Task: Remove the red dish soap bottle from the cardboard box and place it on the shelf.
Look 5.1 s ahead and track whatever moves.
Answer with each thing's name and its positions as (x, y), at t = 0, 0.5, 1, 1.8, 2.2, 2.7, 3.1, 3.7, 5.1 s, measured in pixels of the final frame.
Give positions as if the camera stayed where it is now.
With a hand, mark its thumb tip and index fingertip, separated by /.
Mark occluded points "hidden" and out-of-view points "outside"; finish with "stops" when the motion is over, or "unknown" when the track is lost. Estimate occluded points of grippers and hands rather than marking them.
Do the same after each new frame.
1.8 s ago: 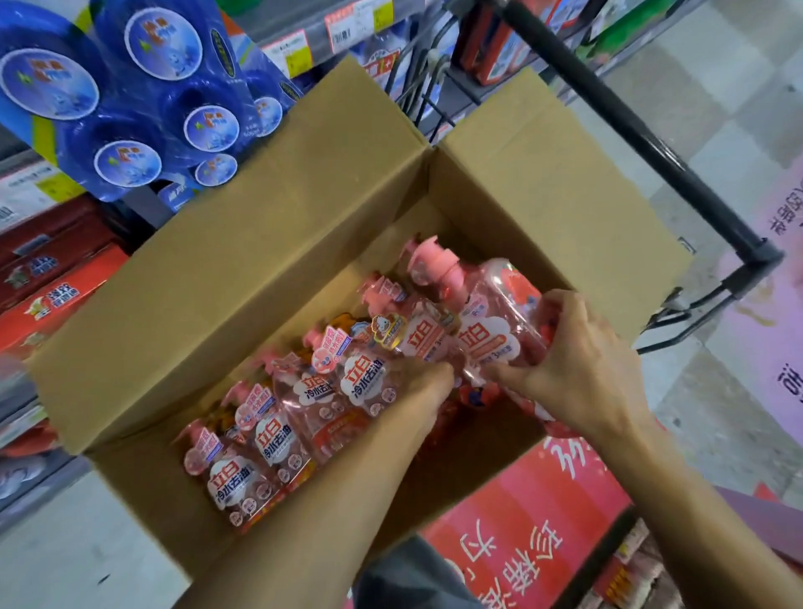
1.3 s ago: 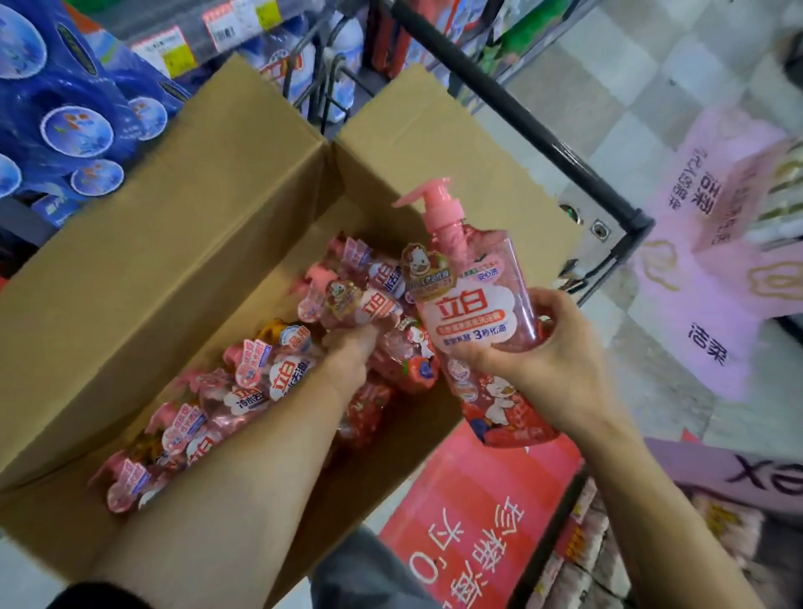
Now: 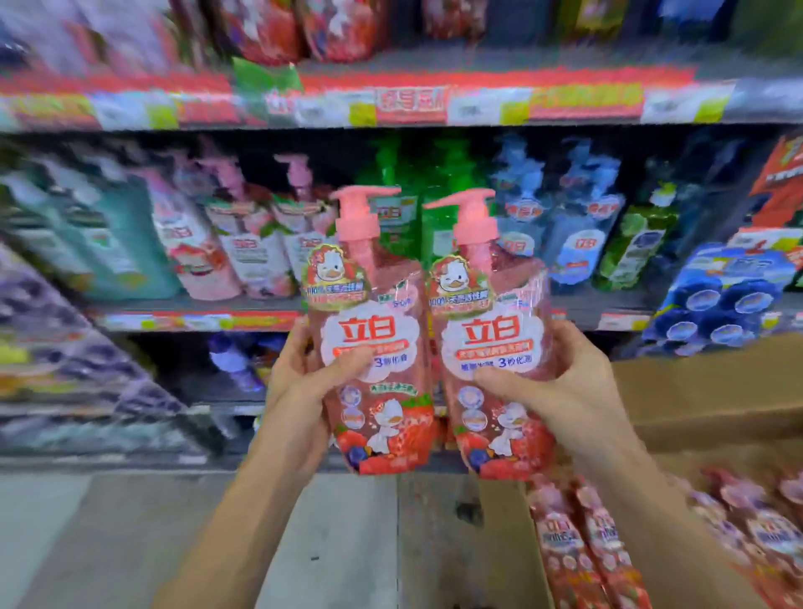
red dish soap bottle with duck label: (493, 348) (354, 197) outside outside outside outside outside outside (361, 27)
red dish soap bottle with duck label: (373, 348) (149, 228) outside outside outside outside outside outside (270, 24)
left hand: (382, 365)/(354, 317) outside/(46, 161) outside outside outside outside outside outside (351, 377)/(351, 342)
right hand: (467, 389)/(507, 332) (243, 241)/(312, 153) outside outside outside outside outside outside (396, 391)/(416, 365)

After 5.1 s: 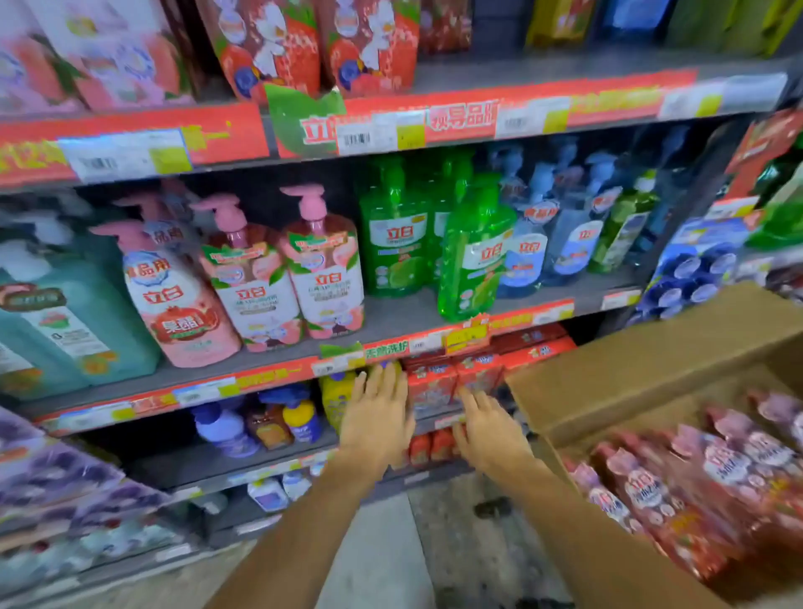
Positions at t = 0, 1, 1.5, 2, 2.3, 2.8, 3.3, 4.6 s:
red dish soap pump bottle: (678, 477) (678, 477) (678, 477) (678, 477) (683, 482) (692, 474) (687, 409) outside
red dish soap pump bottle: (728, 471) (728, 471) (728, 471) (728, 471) (730, 473) (745, 476) (771, 391) outside
left hand: (409, 417)/(394, 379) (664, 518)/(638, 485) (747, 508)/(710, 479) (747, 484)/(704, 489) (717, 474)/(717, 499) (731, 472)/(697, 469) (734, 424)/(675, 394) outside
right hand: (455, 419)/(463, 387) (703, 552)/(707, 534) (800, 510)/(796, 496) (760, 493)/(761, 468) (741, 494)/(753, 462) (754, 490)/(763, 463) (782, 415)/(777, 394) outside

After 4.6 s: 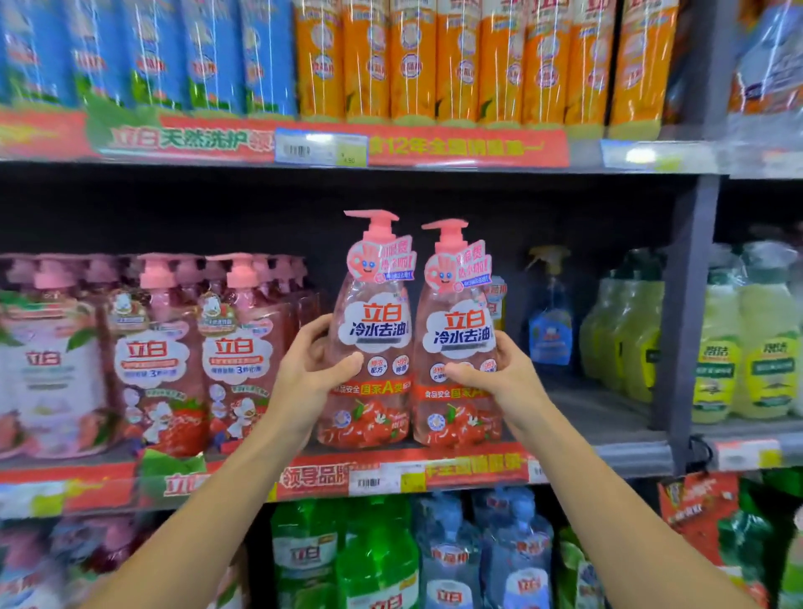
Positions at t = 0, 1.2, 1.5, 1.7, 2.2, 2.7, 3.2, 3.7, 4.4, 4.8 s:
red dish soap pump bottle: (371, 339) (381, 346) (376, 334) (373, 328) stops
red dish soap pump bottle: (455, 345) (463, 346) (462, 345) (462, 344) (462, 344) (464, 344) (452, 333) (436, 325) (429, 323) (440, 355)
left hand: (360, 359)/(340, 320) (401, 384)/(366, 340) (392, 370)/(351, 338) (388, 363)/(351, 329) (386, 356)/(352, 324) (390, 371)/(357, 345) (405, 421)/(380, 428) (405, 420)/(373, 449) (405, 418)/(374, 429) outside
right hand: (441, 374)/(459, 337) (437, 391)/(477, 346) (438, 391)/(477, 345) (436, 392)/(479, 343) (437, 391)/(477, 344) (440, 393)/(480, 351) (435, 380)/(479, 340) (425, 369)/(461, 338) (420, 380)/(439, 393) outside

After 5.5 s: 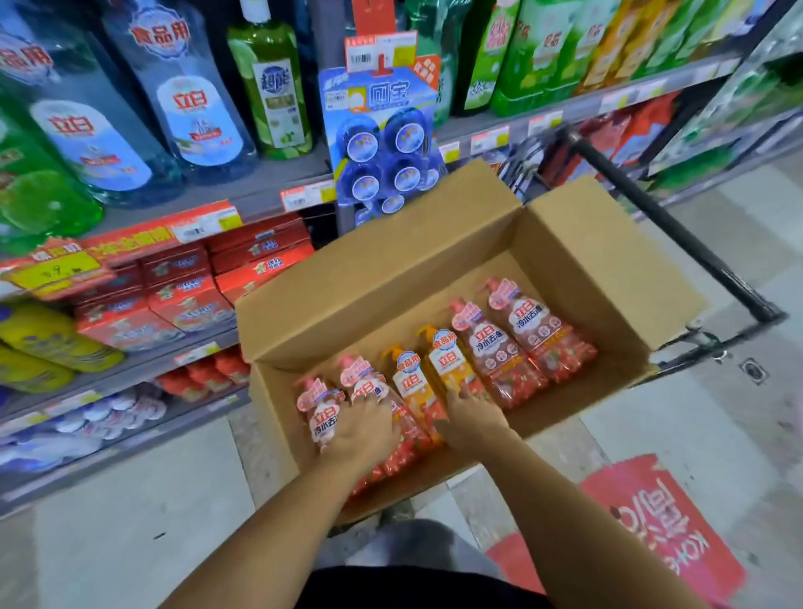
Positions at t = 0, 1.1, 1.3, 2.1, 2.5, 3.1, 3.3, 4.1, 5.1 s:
red dish soap pump bottle: (326, 421) (333, 428) (336, 423) (341, 395) (239, 287) hidden hidden hidden hidden
red dish soap pump bottle: (373, 399) (371, 411) (382, 403) (398, 373) (320, 264) hidden hidden hidden hidden
left hand: (396, 415)/(384, 403) (367, 435)/(312, 435) (376, 432)/(315, 436) (365, 411)/(320, 399) (269, 327)/(214, 303) unknown
right hand: (434, 413)/(452, 397) (362, 439)/(395, 406) (373, 432)/(405, 408) (400, 408)/(417, 372) (329, 319)/(348, 266) outside unknown

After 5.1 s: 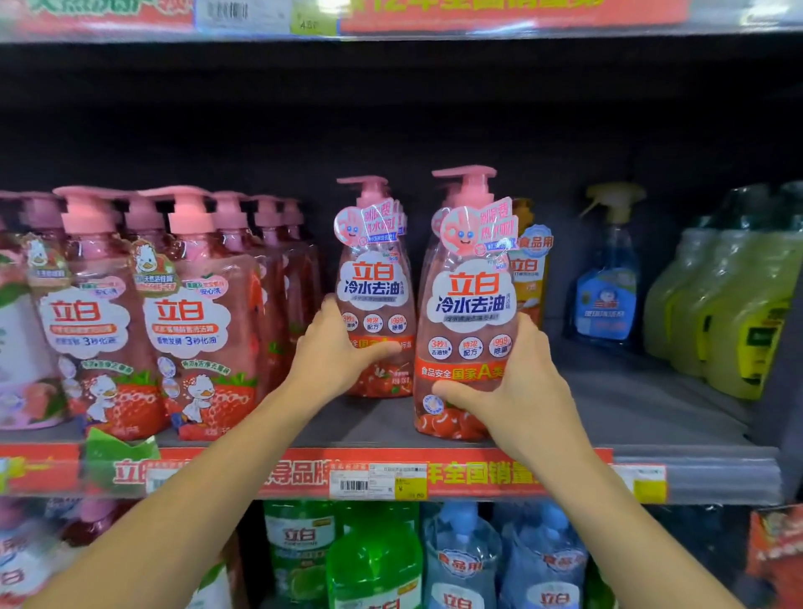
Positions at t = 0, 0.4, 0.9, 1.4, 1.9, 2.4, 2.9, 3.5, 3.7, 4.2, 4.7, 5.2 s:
red dish soap pump bottle: (374, 296) (375, 295) (374, 291) (394, 330) stops
red dish soap pump bottle: (467, 314) (460, 302) (456, 291) (469, 311) stops
left hand: (402, 345)/(352, 303) (407, 340)/(352, 300) (399, 339)/(344, 298) (507, 507)/(495, 448) outside outside outside outside outside outside outside outside
right hand: (432, 385)/(496, 318) (431, 366)/(488, 312) (435, 345)/(500, 299) (536, 554)/(547, 493) outside outside outside outside outside outside outside outside

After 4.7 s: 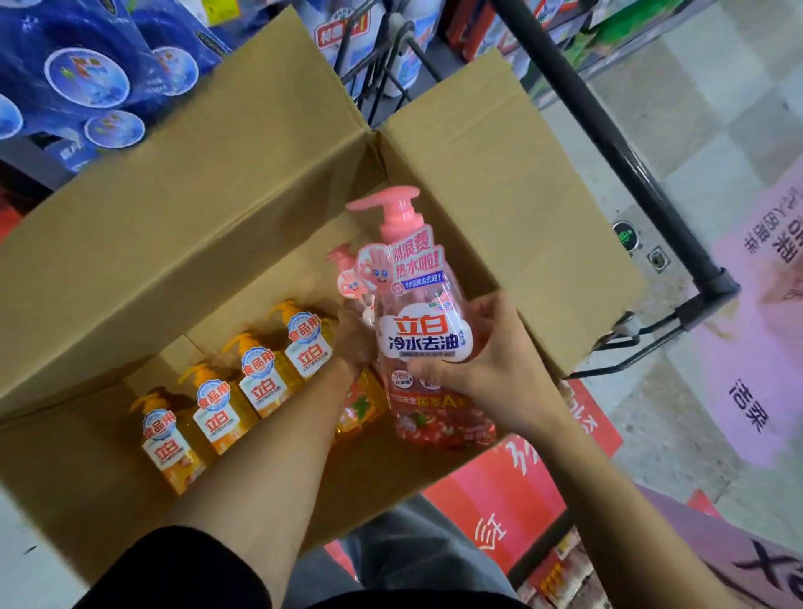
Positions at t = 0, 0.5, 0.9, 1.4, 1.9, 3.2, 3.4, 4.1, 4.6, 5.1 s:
red dish soap pump bottle: (364, 301) (262, 358) outside hidden hidden hidden hidden hidden hidden hidden
red dish soap pump bottle: (427, 333) (342, 310) outside hidden hidden hidden hidden hidden hidden hidden
left hand: (393, 320)/(374, 328) (291, 362)/(240, 331) outside unknown
right hand: (404, 369)/(461, 318) (318, 365)/(387, 282) outside unknown

